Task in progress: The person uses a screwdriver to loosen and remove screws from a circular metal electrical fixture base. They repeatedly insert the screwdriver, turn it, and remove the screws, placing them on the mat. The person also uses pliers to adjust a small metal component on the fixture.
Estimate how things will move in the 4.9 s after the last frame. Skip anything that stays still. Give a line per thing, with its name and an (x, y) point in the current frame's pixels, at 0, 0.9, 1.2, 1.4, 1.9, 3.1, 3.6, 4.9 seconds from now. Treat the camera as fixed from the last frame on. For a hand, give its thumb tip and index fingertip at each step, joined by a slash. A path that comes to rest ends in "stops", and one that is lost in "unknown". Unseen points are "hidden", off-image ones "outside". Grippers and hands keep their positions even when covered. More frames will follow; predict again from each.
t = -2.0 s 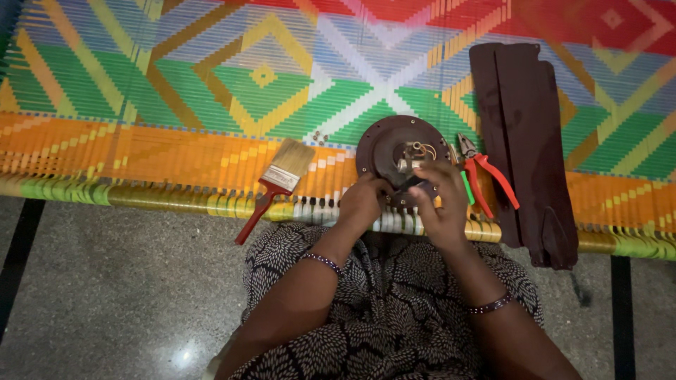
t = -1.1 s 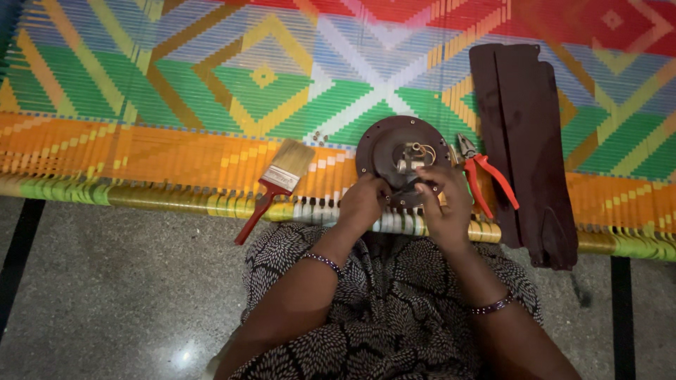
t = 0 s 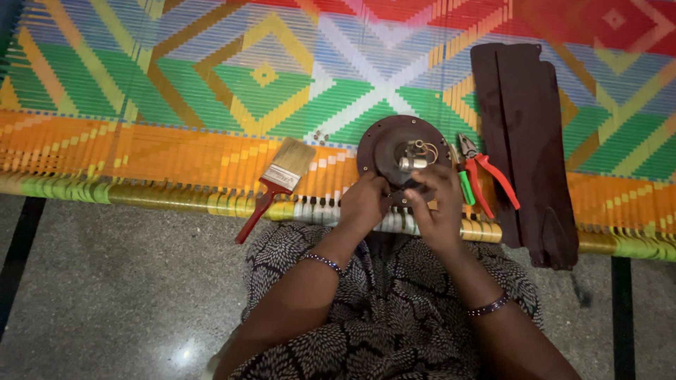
dark-handled screwdriver: (410, 185) (409, 187) (408, 185) (407, 187) (425, 180) (438, 179) (436, 180) (427, 185)
small metal screw: hidden hidden hidden hidden (378, 182) hidden hidden (322, 140)
left hand: (392, 201)/(386, 193) (389, 205)/(385, 193) (387, 202)/(388, 193) (395, 201)/(386, 196) (380, 185)/(380, 176) (316, 145)/(319, 139) (316, 148)/(321, 139) (393, 204)/(398, 194)
right hand: (411, 191)/(418, 176) (418, 187)/(416, 172) (412, 190)/(412, 182) (418, 190)/(415, 179) (449, 177)/(454, 166) (461, 173)/(467, 159) (455, 176)/(461, 161) (438, 180)/(439, 167)

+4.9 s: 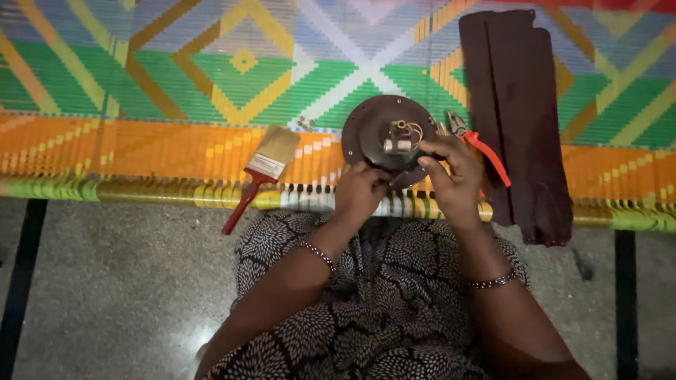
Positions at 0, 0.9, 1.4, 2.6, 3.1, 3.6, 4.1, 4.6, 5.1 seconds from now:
right hand: (422, 161)/(423, 147) (414, 161)/(423, 151) (411, 165)/(409, 149) (416, 161)/(413, 149) (413, 161)/(413, 142) (410, 162)/(411, 147) (412, 160)/(412, 151) (417, 157)/(409, 151) (419, 159)/(415, 148)

